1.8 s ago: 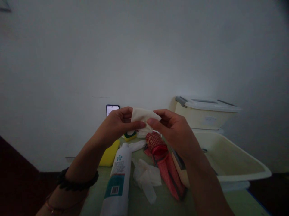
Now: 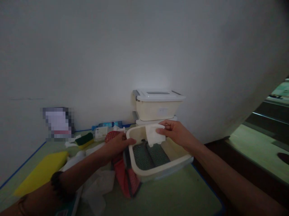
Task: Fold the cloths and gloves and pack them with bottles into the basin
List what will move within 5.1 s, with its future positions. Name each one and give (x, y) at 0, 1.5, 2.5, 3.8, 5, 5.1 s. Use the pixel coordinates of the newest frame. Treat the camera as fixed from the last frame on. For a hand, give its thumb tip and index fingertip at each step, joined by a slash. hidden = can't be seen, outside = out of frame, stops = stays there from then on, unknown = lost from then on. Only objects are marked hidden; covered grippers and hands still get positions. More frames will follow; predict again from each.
white latex glove: (155, 134) (156, 143) (156, 141) (156, 144) (159, 148) (158, 147)
cream plastic basin: (158, 153) (149, 161) (150, 161) (150, 162) (152, 164) (152, 165)
left hand: (138, 139)/(135, 139) (125, 148)/(120, 137) (125, 150)/(121, 137) stops
right hand: (156, 131)/(155, 130) (156, 138)/(156, 134) (158, 139)/(158, 133) (161, 136)/(160, 137) (163, 139)/(162, 139) (164, 139)/(164, 142)

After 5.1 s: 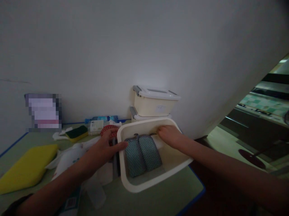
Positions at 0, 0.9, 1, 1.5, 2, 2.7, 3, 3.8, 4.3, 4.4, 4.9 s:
white latex glove: (156, 140) (157, 143) (157, 143) (158, 145) (167, 142) (167, 142) hidden hidden hidden hidden hidden
cream plastic basin: (154, 154) (154, 154) (153, 153) (155, 156) (157, 150) (164, 146) stops
white latex glove: (98, 182) (98, 182) (98, 182) (98, 182) (98, 182) (98, 182) (98, 182) (95, 175) (86, 151) (83, 144) (57, 143)
left hand: (128, 139)/(123, 131) (128, 142)/(123, 133) (129, 142)/(123, 132) (129, 142)/(123, 132) (135, 137)/(133, 134) (143, 128)/(143, 133) (120, 154)/(117, 156) (79, 155)/(85, 148) (82, 155)/(90, 140) (85, 141)/(88, 140) (60, 106)/(58, 126)
right hand: (160, 134)/(160, 136) (158, 138)/(151, 138) (156, 135)/(151, 135) (165, 146)/(165, 148) (172, 134)/(171, 137) (162, 126)/(160, 129) (152, 129)/(148, 127) (102, 172)/(101, 169) (98, 149)/(96, 148) (93, 141)/(92, 140) (84, 112)/(86, 115)

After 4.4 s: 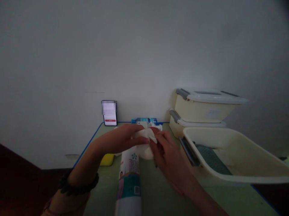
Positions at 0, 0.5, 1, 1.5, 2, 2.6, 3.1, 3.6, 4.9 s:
white latex glove: (146, 143) (139, 141) (144, 127) (150, 130) (131, 119) (136, 113) (138, 125) (151, 152) (145, 161)
left hand: (148, 141)/(145, 139) (135, 111)/(132, 126) (128, 104)/(125, 116) (140, 128)/(136, 115) (135, 114)/(135, 118) (131, 116)/(130, 125) (127, 100)/(130, 101) (150, 126)/(146, 127) (145, 131)/(144, 127)
right hand: (151, 141)/(148, 140) (149, 116)/(148, 119) (147, 121)/(150, 108) (154, 115)/(149, 113) (138, 116)/(138, 117) (149, 109)/(153, 107) (154, 117)/(156, 118) (169, 108)/(162, 105) (142, 134)/(144, 126)

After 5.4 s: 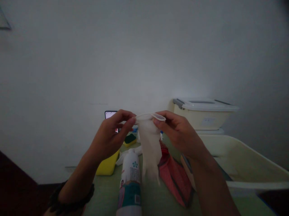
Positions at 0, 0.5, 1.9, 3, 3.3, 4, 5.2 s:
white latex glove: (150, 146) (149, 147) (138, 148) (147, 167) (144, 161) (147, 159) (142, 155)
left hand: (136, 122)/(136, 122) (140, 126)/(139, 125) (137, 123)/(133, 131) (142, 134)/(134, 136) (134, 128)/(132, 138) (136, 128)/(133, 134) (132, 127)/(127, 132)
right hand: (152, 121)/(148, 122) (154, 119)/(154, 115) (150, 137)/(155, 145) (153, 129)/(161, 134) (155, 124)/(157, 132) (157, 124)/(161, 130) (148, 130)/(151, 129)

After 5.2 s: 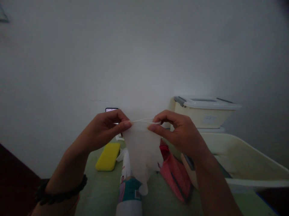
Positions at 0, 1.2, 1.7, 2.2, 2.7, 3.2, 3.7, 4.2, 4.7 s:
white latex glove: (143, 152) (141, 147) (143, 153) (153, 163) (144, 160) (144, 164) (141, 160) (141, 149) (143, 147)
left hand: (133, 124)/(128, 128) (132, 122)/(131, 119) (132, 123)/(133, 122) (133, 131)/(135, 132) (128, 134)/(130, 133) (131, 132)/(128, 140) (133, 133)/(125, 137) (136, 125)/(131, 120) (134, 119)/(132, 119)
right hand: (149, 127)/(152, 126) (150, 132)/(156, 128) (150, 148)/(155, 145) (159, 131)/(165, 134) (153, 138)/(155, 133) (150, 144)/(153, 139) (152, 129)/(156, 133) (152, 123)/(154, 124) (157, 117)/(156, 120)

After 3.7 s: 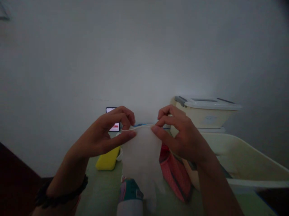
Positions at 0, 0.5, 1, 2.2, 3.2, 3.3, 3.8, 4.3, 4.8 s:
white latex glove: (142, 159) (142, 149) (144, 146) (147, 145) (144, 149) stops
left hand: (134, 132)/(127, 137) (137, 125)/(132, 120) (135, 119)/(133, 118) (143, 124)/(140, 117) (150, 126)/(142, 116) (150, 127)/(144, 117) (147, 123)/(139, 116) (141, 118)/(139, 120) (144, 120)/(143, 117)
right hand: (153, 129)/(157, 133) (153, 123)/(155, 124) (158, 117)/(157, 120) (154, 125)/(153, 116) (149, 130)/(149, 125) (150, 128)/(151, 125) (150, 128)/(153, 125) (151, 123)/(158, 125) (152, 123)/(155, 123)

